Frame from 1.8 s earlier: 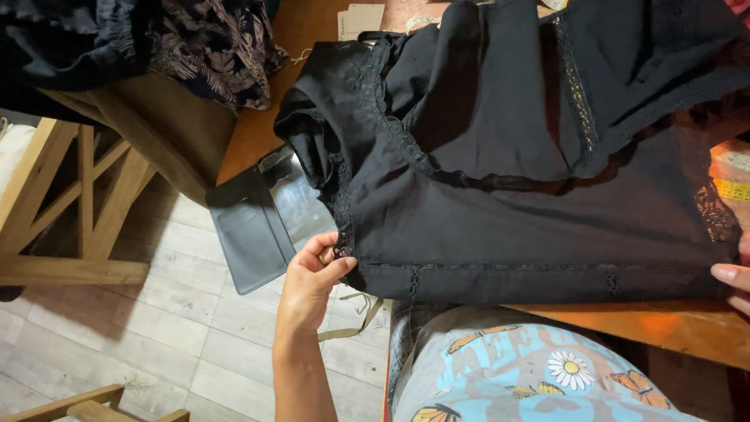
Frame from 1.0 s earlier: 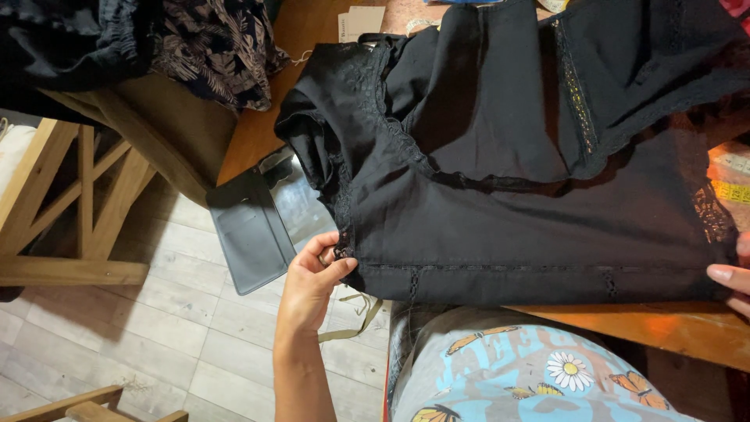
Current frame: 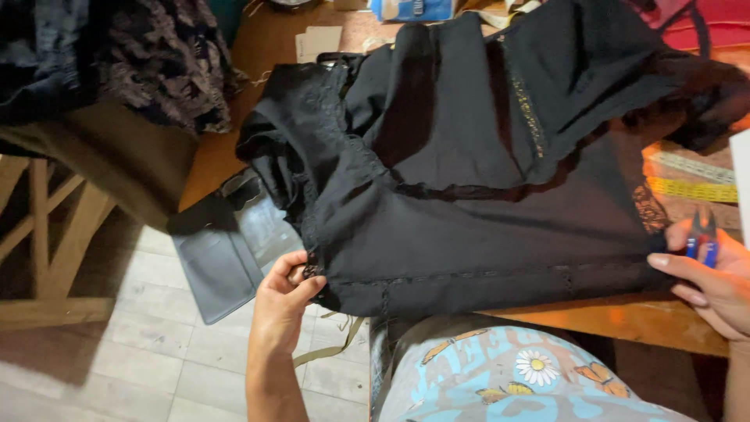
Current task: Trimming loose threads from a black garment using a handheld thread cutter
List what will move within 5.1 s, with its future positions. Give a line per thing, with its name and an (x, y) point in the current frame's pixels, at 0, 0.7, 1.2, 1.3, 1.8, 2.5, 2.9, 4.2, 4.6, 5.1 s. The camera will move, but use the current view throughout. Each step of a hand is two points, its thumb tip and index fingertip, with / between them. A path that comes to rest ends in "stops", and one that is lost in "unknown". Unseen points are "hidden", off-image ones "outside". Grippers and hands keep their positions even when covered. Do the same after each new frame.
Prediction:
black lace-trimmed garment: (457, 173) (466, 171) (467, 168) (472, 169) (472, 168) (471, 169) stops
blue-handled thread cutter: (702, 241) (684, 255) (692, 244) (695, 245) (690, 243) (656, 235) (653, 233) (506, 274) (505, 276) (501, 285)
left hand: (322, 279)/(309, 257) (315, 280)/(294, 285) (330, 267)/(330, 250) (330, 268)/(331, 249) (330, 274)/(331, 255) (333, 269)/(332, 273) (335, 263)/(327, 265) (449, 295)/(447, 287) (341, 362)/(347, 361) (345, 289)/(343, 285)
right hand: (656, 260)/(677, 246) (640, 261)/(626, 254) (639, 246)/(630, 230) (639, 246)/(630, 229) (640, 245)/(637, 232) (627, 242)/(625, 245) (625, 238)/(634, 242) (483, 273)/(496, 270) (484, 274)/(482, 266) (470, 291)/(474, 281)

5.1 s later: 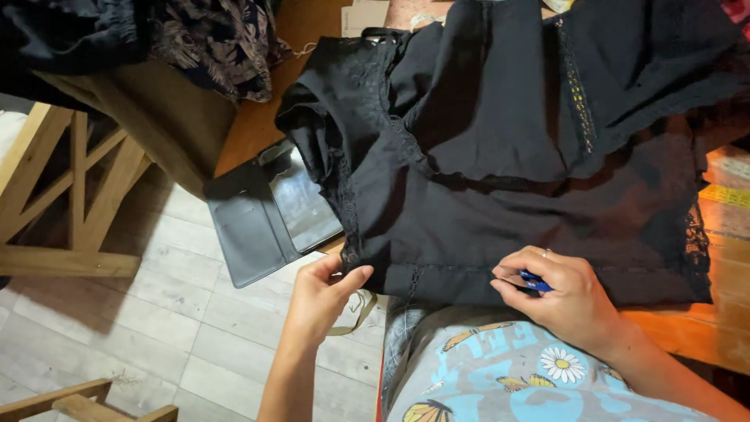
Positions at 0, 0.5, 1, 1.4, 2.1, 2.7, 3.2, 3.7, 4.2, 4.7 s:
black lace-trimmed garment: (513, 164) (511, 163) (511, 163) (511, 162) (511, 163) (515, 167) (551, 82) outside (576, 110) (575, 114)
blue-handled thread cutter: (531, 281) (530, 281) (531, 281) (529, 281) (531, 281) (513, 301) outside (710, 38) (634, 47) (633, 198)
left hand: (367, 269)/(365, 265) (354, 262)/(334, 276) (342, 259)/(326, 277) (342, 260)/(323, 277) (342, 260)/(325, 277) (358, 302)/(363, 293) (445, 157)/(409, 156) outside (541, 235)/(505, 228) (510, 190)/(512, 202)
right hand: (496, 285)/(502, 274) (496, 284)/(500, 275) (496, 284)/(501, 275) (497, 284)/(501, 276) (496, 284)/(501, 275) (495, 303)/(491, 298) outside outside (637, 59)/(608, 59) (585, 206)/(599, 200)

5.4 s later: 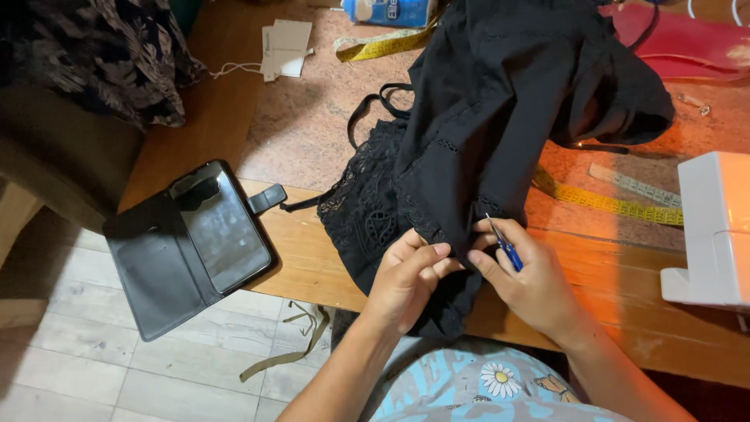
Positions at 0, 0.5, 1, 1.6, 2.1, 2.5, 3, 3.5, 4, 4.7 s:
black lace-trimmed garment: (486, 147) (482, 149) (477, 151) (469, 156) stops
blue-handled thread cutter: (506, 245) (506, 272) (514, 274) (490, 311) (482, 298) stops
left hand: (450, 246)/(446, 239) (443, 252)/(432, 256) (437, 261)/(421, 271) (430, 262)/(420, 269) stops
right hand: (471, 253)/(473, 229) (464, 289)/(475, 258) (477, 294)/(488, 277) (477, 278)/(467, 313) (471, 273)/(466, 309) (470, 272)/(468, 307) (467, 273)/(470, 306) (468, 274)/(469, 306) stops

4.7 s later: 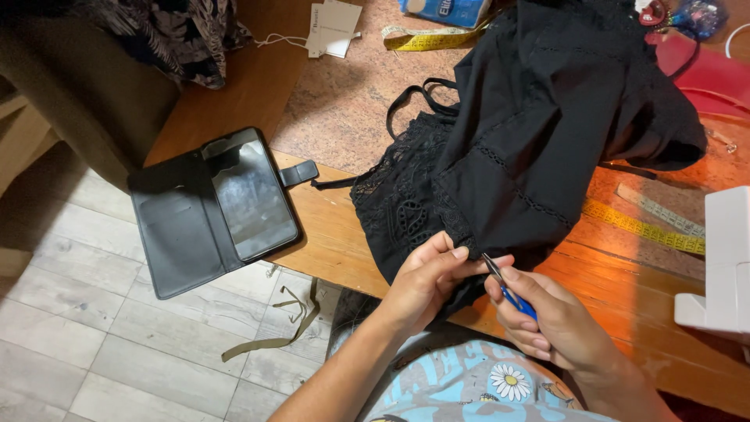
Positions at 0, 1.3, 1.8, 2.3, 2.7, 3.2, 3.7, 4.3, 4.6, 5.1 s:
left hand: (469, 251)/(456, 259) (470, 254)/(453, 262) (471, 253)/(456, 260) (470, 253)/(456, 260) (459, 255)/(439, 262) (460, 256)/(464, 251) (460, 254)/(457, 253) (457, 254)/(435, 260) stops
right hand: (503, 267)/(493, 301) (497, 268)/(495, 300) (497, 268)/(494, 300) (502, 267)/(495, 300) (510, 269)/(498, 302) (495, 268)/(488, 300) (495, 268)/(488, 299) (491, 269)/(486, 299) stops

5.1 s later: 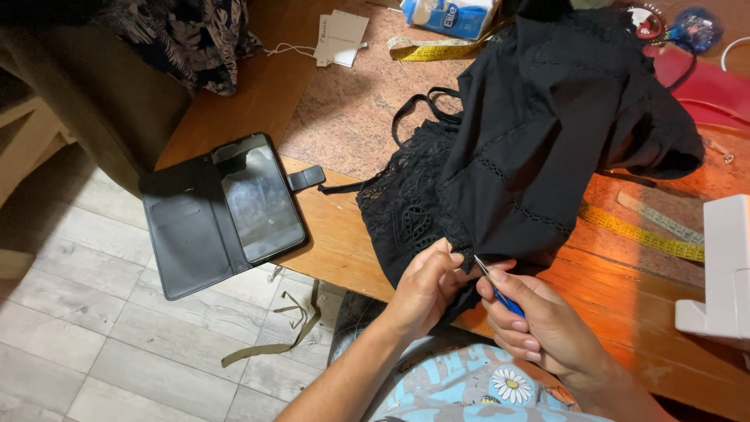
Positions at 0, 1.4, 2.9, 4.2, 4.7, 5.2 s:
left hand: (462, 257)/(443, 263) (450, 259)/(436, 265) (449, 260)/(446, 260) (439, 263)/(438, 265) stops

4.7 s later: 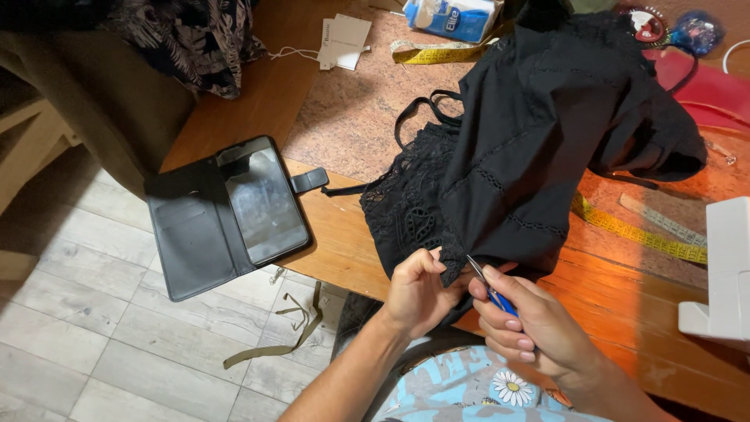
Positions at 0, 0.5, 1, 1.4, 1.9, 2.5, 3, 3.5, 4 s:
blue-handled thread cutter: (493, 292) (493, 292) (499, 290) (510, 294) (544, 260) (566, 257) (577, 261) (577, 264) (576, 272)
left hand: (441, 266)/(446, 267) (441, 267)/(442, 270) (435, 268)/(439, 271) (432, 271)/(463, 263) (458, 270)/(448, 261) (475, 256)/(473, 272) (484, 302)/(498, 280) (478, 307)/(497, 269) (493, 258)/(458, 269)
right hand: (486, 269)/(480, 299) (484, 270)/(480, 299) (491, 267)/(484, 296) (506, 266)/(495, 304) (503, 256)/(507, 250) (521, 243)/(524, 241) (532, 244)/(535, 241) (529, 251)/(534, 244) (530, 261)/(532, 252)

